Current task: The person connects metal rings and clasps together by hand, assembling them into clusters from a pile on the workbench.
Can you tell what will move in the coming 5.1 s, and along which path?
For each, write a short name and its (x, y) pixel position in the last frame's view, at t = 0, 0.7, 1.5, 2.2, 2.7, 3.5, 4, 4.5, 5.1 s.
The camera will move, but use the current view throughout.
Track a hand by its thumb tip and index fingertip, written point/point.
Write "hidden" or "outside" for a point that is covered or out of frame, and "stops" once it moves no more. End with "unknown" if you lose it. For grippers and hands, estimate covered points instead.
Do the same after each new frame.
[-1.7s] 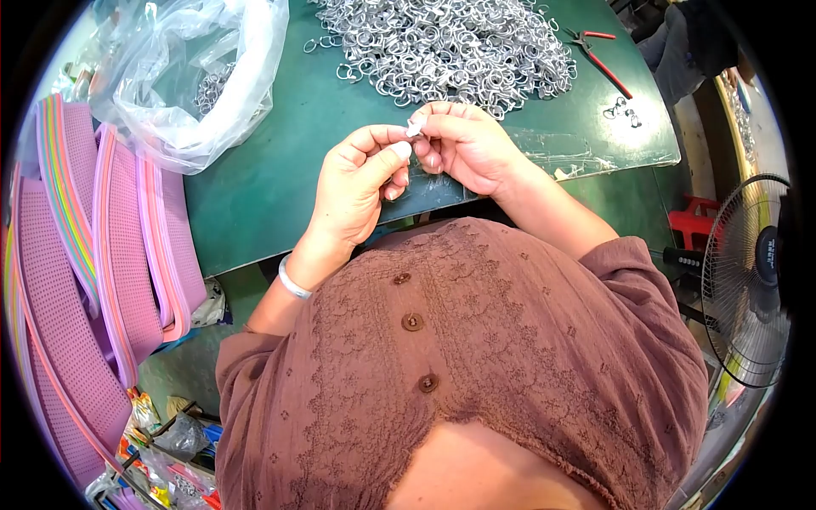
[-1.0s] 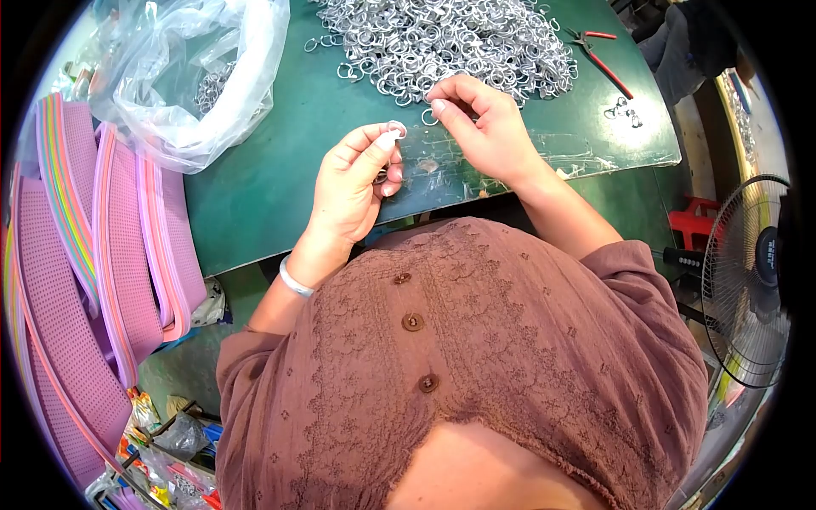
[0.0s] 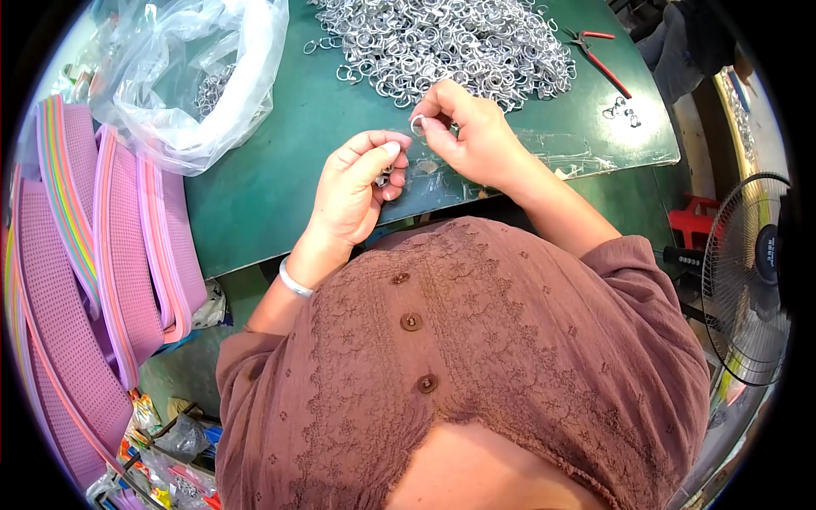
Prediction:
bunch of metal ring clasps: (383, 176) hidden hidden (373, 159) (375, 162) (379, 180) (375, 178) (372, 177) hidden
silver ring clasp: (418, 124) (412, 135) (405, 135) (416, 152) (418, 154) (410, 146) (398, 142) (388, 143) hidden
left hand: (393, 145)/(404, 141) (400, 142)/(404, 141) (396, 140)/(399, 141) (407, 154)/(407, 157) (409, 159)/(406, 161) (399, 143)/(405, 149) (382, 143)/(402, 141) (374, 143)/(398, 144) (210, 57)/(196, 52)
right hand: (425, 130)/(431, 115) (414, 145)/(407, 111) (420, 142)/(412, 109) (427, 150)/(422, 151) (426, 152)/(423, 153) (420, 161)/(415, 140) (428, 152)/(424, 125) (433, 148)/(428, 130) (454, 86)/(448, 70)

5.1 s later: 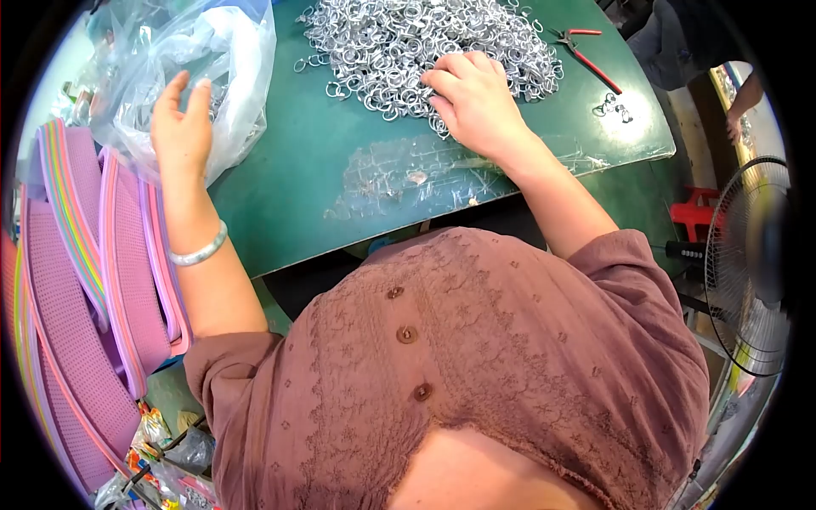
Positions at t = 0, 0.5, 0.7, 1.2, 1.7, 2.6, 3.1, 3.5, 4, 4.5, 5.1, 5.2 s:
silver ring clasp: hidden (415, 115) (402, 123) (400, 152) (394, 160) (372, 165) (374, 184) hidden hidden hidden hidden hidden
silver ring clasp: hidden hidden hidden hidden (409, 135) (414, 138) (402, 137) (398, 149) (399, 150) (379, 156) (282, 192) (282, 192)
left hand: (202, 82)/(189, 76) (344, 133)/(347, 117) (374, 144)/(377, 130) (389, 162)/(391, 152) (384, 162)/(387, 162) (362, 165)/(375, 156) (377, 160)/(389, 155) (389, 158)/(392, 154) (389, 161)/(391, 154) (361, 156)/(374, 160) (268, 193)/(266, 199) (259, 193)/(257, 197)
right hand: (438, 96)/(431, 80) (426, 116)/(425, 109) (414, 126)/(409, 121) (405, 142)/(399, 137) (421, 127)/(414, 121) (426, 135)/(421, 129) (417, 138)/(416, 131) (410, 152)/(404, 136) (412, 151)/(399, 128) (415, 148)/(403, 129) (415, 132)/(403, 127) (411, 134)/(400, 129)

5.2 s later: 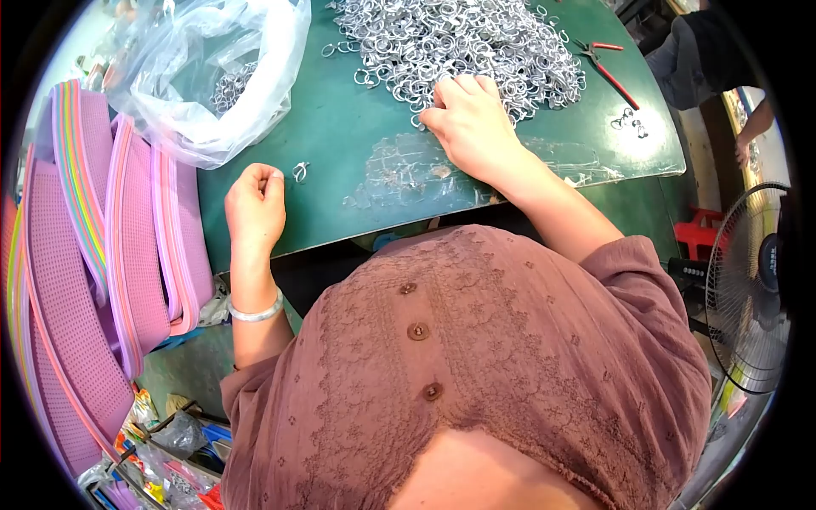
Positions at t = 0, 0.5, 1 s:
left hand: (278, 173)/(275, 177) (389, 178)/(389, 176) (405, 186)/(403, 187)

